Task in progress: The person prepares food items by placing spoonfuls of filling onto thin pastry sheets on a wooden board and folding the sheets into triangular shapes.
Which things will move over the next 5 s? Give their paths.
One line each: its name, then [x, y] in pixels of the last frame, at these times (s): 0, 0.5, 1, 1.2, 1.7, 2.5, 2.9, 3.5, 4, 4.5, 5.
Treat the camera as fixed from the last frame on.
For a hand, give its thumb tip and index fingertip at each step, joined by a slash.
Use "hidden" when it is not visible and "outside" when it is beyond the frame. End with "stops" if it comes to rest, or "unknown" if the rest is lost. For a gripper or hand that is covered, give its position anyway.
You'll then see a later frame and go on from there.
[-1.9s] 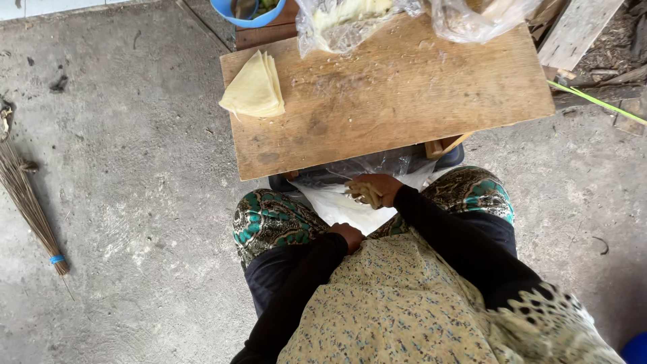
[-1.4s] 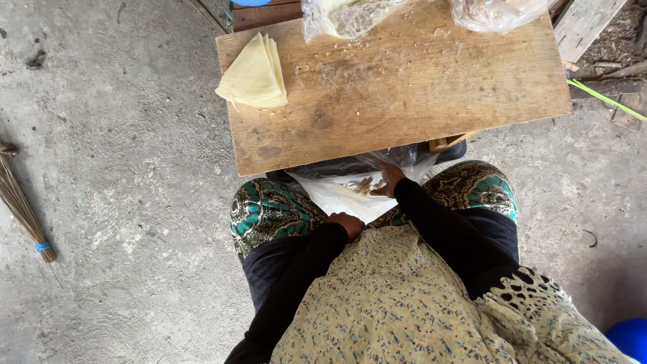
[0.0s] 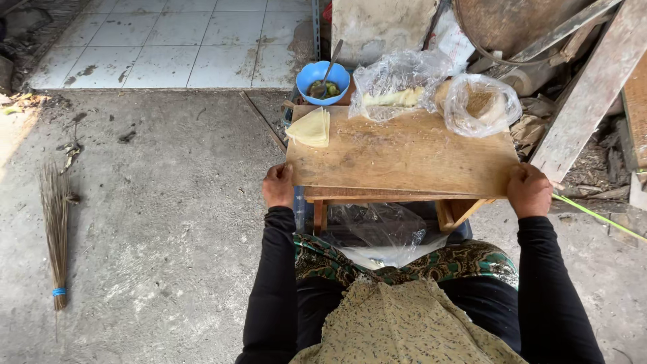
wooden board: [402, 152] [405, 157] [408, 146] [417, 144] stops
stack of triangular pastry sheets: [310, 128] [310, 128] [310, 128] [310, 128] [310, 128] [310, 128] [320, 131] [330, 130] [418, 204] [431, 220] [416, 237]
blue bowl of filling with spoon: [322, 83] [322, 83] [322, 83] [322, 83] [330, 75] [337, 80] stops
left hand: [287, 166]/[284, 167] [286, 182]/[282, 182] [259, 177]/[277, 172] [265, 129]/[268, 131] [301, 102]/[299, 94] [307, 98]/[303, 102] [319, 140]/[296, 132] [331, 139]/[306, 128] [395, 203]/[389, 192] [424, 250]/[400, 207] [405, 250]/[395, 216]
right hand: [518, 165]/[522, 164] [522, 173]/[522, 168] [530, 180]/[507, 178] [509, 192]/[488, 195] [473, 195]/[464, 200] [468, 204]/[466, 207] [470, 203]/[467, 205] [469, 204]/[469, 204] [401, 242]/[405, 211] [428, 246]/[423, 218] [429, 234]/[420, 224]

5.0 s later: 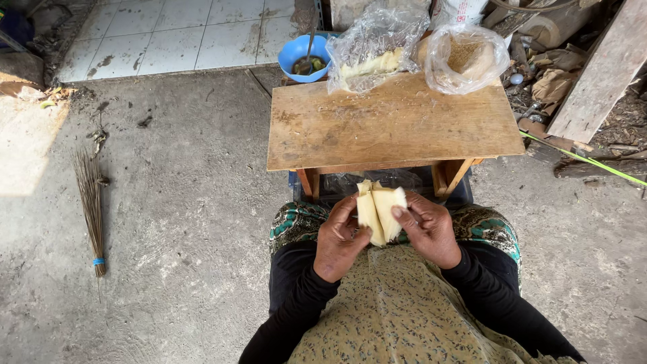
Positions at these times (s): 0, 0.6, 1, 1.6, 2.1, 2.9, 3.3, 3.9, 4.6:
stack of triangular pastry sheets: [368, 214] [315, 169] [291, 130] [294, 143] stops
stack of triangular pastry sheets: [390, 210] [430, 178] [437, 178] [392, 195] [360, 209] [360, 214] [359, 216] [333, 213] [354, 213]
thin triangular pastry sheet: hidden hidden hidden hidden hidden hidden hidden [411, 137] [379, 128]
left hand: [372, 229]/[363, 194] [311, 178]/[303, 158] [287, 137]/[260, 123] [315, 177]/[310, 169] [358, 215]/[359, 193] [349, 213]/[365, 196] [350, 215]/[363, 198] [308, 209]/[330, 195] [324, 207]/[355, 193]
right hand: [395, 212]/[388, 202] [452, 174]/[442, 170] [459, 173]/[450, 172] [402, 192]/[397, 193] [366, 227]/[359, 211] [365, 227]/[360, 217] [368, 223]/[364, 217] [424, 130]/[426, 128] [355, 226]/[353, 215]

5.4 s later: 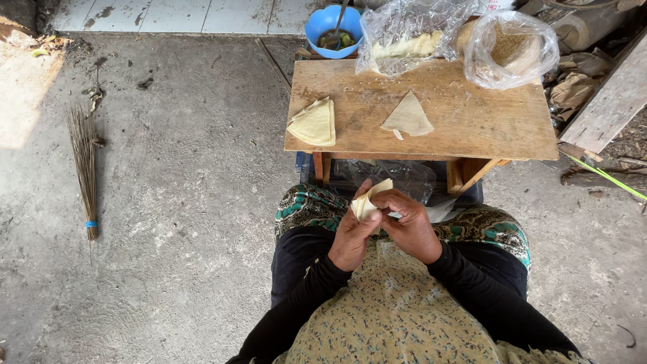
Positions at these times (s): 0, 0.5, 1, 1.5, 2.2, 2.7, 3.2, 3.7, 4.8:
stack of triangular pastry sheets: [370, 201] [361, 205] [358, 204] [366, 207] [365, 204] [362, 195] [348, 199] [330, 202] [331, 215]
thin triangular pastry sheet: hidden [375, 200] [455, 112] hidden hidden hidden hidden [386, 202] [386, 202]
thin triangular pastry sheet: hidden hidden hidden hidden hidden hidden [368, 200] [466, 114] [455, 124]
left hand: [361, 207]/[370, 183] [340, 197]/[359, 186] [330, 204]/[348, 185] [344, 200]/[361, 187] [348, 198]/[365, 187] [348, 199]/[362, 183] [332, 200]/[346, 183] [305, 200]/[319, 186] [307, 208]/[322, 200]
right hand: [372, 215]/[370, 206] [389, 197]/[388, 199] [458, 129]/[455, 125] [402, 185]/[400, 188] [374, 213]/[372, 207] [365, 220]/[368, 211] [379, 205]/[378, 204] [474, 111]/[475, 104] [460, 109]/[460, 114]

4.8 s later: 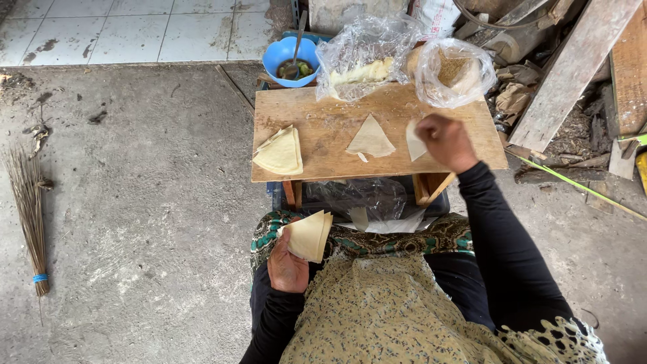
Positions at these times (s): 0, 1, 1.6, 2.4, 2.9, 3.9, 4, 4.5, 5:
stack of triangular pastry sheets: [308, 236] [322, 245] [324, 246] [318, 244] [318, 243] [346, 223] stops
thin triangular pastry sheet: [359, 217] [356, 213] [358, 219] [446, 136] [454, 136] stops
left hand: [283, 231]/[298, 221] [301, 232]/[314, 229] [302, 232]/[314, 230] [299, 231]/[308, 230] [300, 229]/[311, 227] [345, 234]/[347, 219] [340, 232]/[344, 219] [342, 235]/[346, 222] [347, 237]/[348, 223]
right hand: [420, 124]/[420, 128] [360, 213]/[358, 205] [363, 216]/[372, 210] [456, 126]/[460, 127] [434, 163]/[438, 149] [363, 232]/[357, 227] [365, 230]/[358, 226] [357, 238]/[352, 230] [356, 238]/[351, 231]

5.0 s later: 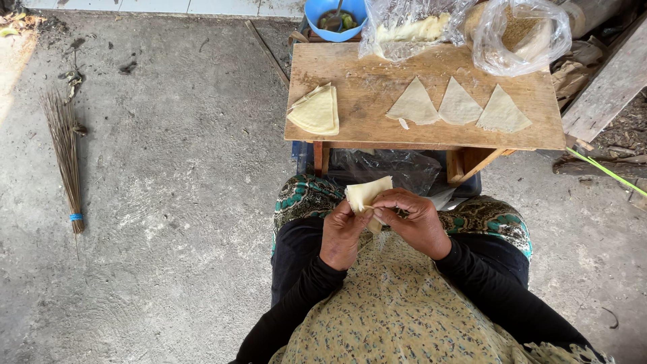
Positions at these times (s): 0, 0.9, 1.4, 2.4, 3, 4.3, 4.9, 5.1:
stack of triangular pastry sheets: [368, 196] [344, 206] [343, 208] [334, 202] [319, 110] [326, 113] stops
thin triangular pastry sheet: [375, 214] [396, 112] [373, 112] stops
thin triangular pastry sheet: hidden hidden hidden [385, 132] [362, 119] [358, 125] stops
left hand: [369, 213]/[372, 199] [335, 213]/[338, 203] [336, 211]/[338, 201] [327, 203]/[324, 191] [311, 112]/[304, 102] [321, 126]/[322, 104] stops
right hand: [379, 215]/[375, 207] [405, 115]/[402, 113] [355, 165]/[356, 157] [404, 122]/[404, 121] [392, 112]/[387, 105] [383, 97]/[380, 86] [429, 89]/[409, 92] [427, 109]/[412, 96]

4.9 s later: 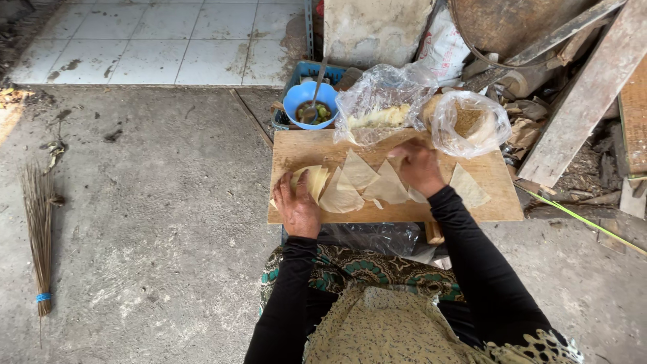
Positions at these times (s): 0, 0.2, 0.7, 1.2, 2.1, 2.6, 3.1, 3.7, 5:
right hand: [402, 154]/[384, 157] [402, 172]/[388, 161] [403, 175]/[386, 157] [445, 178]/[425, 162] [424, 175]/[414, 169] [382, 133]/[376, 127] [435, 175]/[419, 158] [424, 174]/[414, 161] [354, 177]/[348, 175]

